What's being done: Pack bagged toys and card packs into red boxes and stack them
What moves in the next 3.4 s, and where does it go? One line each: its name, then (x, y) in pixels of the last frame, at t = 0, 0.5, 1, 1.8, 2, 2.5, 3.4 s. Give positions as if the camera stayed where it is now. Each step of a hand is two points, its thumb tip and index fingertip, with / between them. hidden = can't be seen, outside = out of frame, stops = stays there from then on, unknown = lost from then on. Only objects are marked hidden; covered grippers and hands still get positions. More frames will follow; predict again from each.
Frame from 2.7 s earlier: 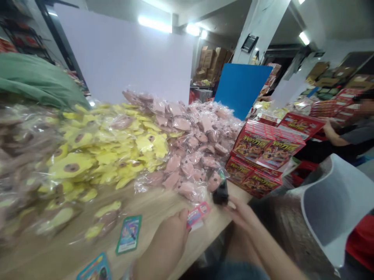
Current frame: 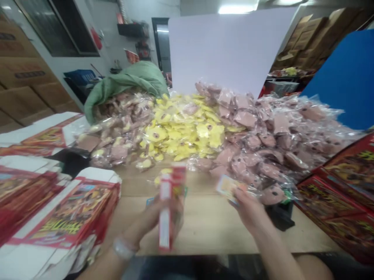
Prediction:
red printed toy box: (172, 208) (149, 185) (164, 189) (225, 219) (237, 266) outside (237, 215)
card packs with bagged toy: (229, 187) (218, 171) (206, 154) hidden hidden hidden hidden
left hand: (179, 198)/(185, 187) (152, 174)/(165, 181) (173, 185)/(168, 170) (227, 234)/(212, 185) (232, 264)/(221, 208) outside/(217, 238) (229, 225)/(241, 217)

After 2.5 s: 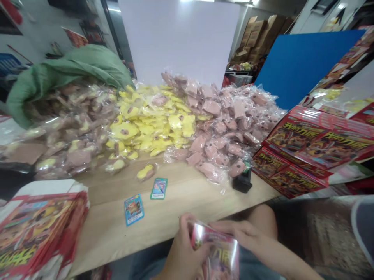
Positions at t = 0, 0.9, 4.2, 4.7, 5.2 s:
red printed toy box: (215, 255) (209, 188) (341, 147) stops
red printed toy box: (28, 229) (28, 229) (231, 232) (208, 218) (228, 253)
left hand: (208, 242)/(196, 212) (202, 197)/(211, 188) unknown
right hand: (225, 229)/(210, 230) (260, 186)/(259, 182) (277, 212)/(238, 201) (252, 206)/(219, 209) (251, 238)/(229, 228)

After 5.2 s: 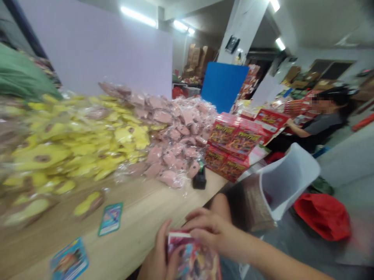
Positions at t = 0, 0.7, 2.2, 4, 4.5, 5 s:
red printed toy box: (194, 259) (187, 261) (145, 231) (133, 234) (133, 234) (158, 220)
green card pack: (110, 219) (110, 219) (99, 228) (103, 231) stops
card packs with bagged toy: hidden hidden hidden (89, 221) (98, 204) (201, 200)
left hand: (175, 243)/(169, 223) (174, 242)/(177, 209) (96, 249)/(94, 225) (69, 227)/(80, 223) (77, 209)/(81, 201) (148, 241)/(176, 221)
right hand: (193, 235)/(180, 234) (209, 214)/(200, 194) (146, 200)/(148, 193) (83, 210)/(92, 211) (90, 201)/(91, 207) (203, 198)/(200, 199)

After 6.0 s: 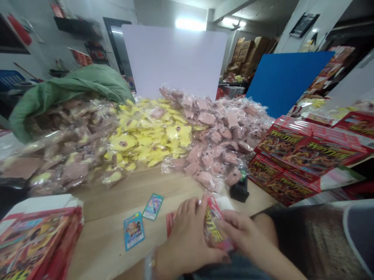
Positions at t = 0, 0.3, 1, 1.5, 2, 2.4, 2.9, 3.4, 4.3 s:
red printed toy box: (205, 224) (216, 254) (229, 267) (227, 273) outside (232, 274) (230, 274) (217, 271) (205, 191)
left hand: (217, 247)/(206, 196) (212, 248)/(199, 210) (216, 257)/(204, 227) (216, 276)/(202, 224) outside/(219, 238) outside/(217, 232) outside/(212, 220) (211, 249)/(221, 216) (200, 198)/(203, 191)
right hand: (218, 226)/(210, 229) (243, 217)/(235, 210) (233, 238)/(215, 235) (220, 250)/(204, 242) (222, 256)/(215, 251) (222, 234)/(224, 255) (223, 250)/(208, 244) (245, 239)/(233, 216) (219, 195)/(220, 205)

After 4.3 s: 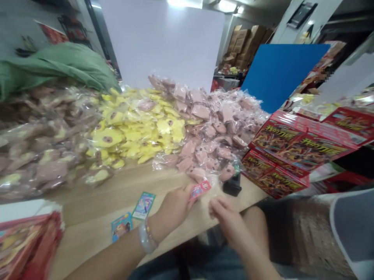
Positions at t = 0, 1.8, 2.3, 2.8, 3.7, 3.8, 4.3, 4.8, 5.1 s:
red printed toy box: (199, 191) (348, 146) (331, 143) (321, 144) (334, 154) (328, 149) (319, 146) (311, 152) (331, 157)
red printed toy box: (15, 245) hidden (271, 173) (270, 175) (266, 174) (267, 173) (271, 176) (268, 157) (267, 145)
right hand: (213, 194)/(214, 204) (347, 148)/outside (338, 142)/(354, 139) (326, 140)/(333, 133) (347, 153)/(360, 152) (339, 149)/(356, 148) (323, 143)/(323, 125) (370, 124)/(352, 119) (360, 137)/(338, 135)

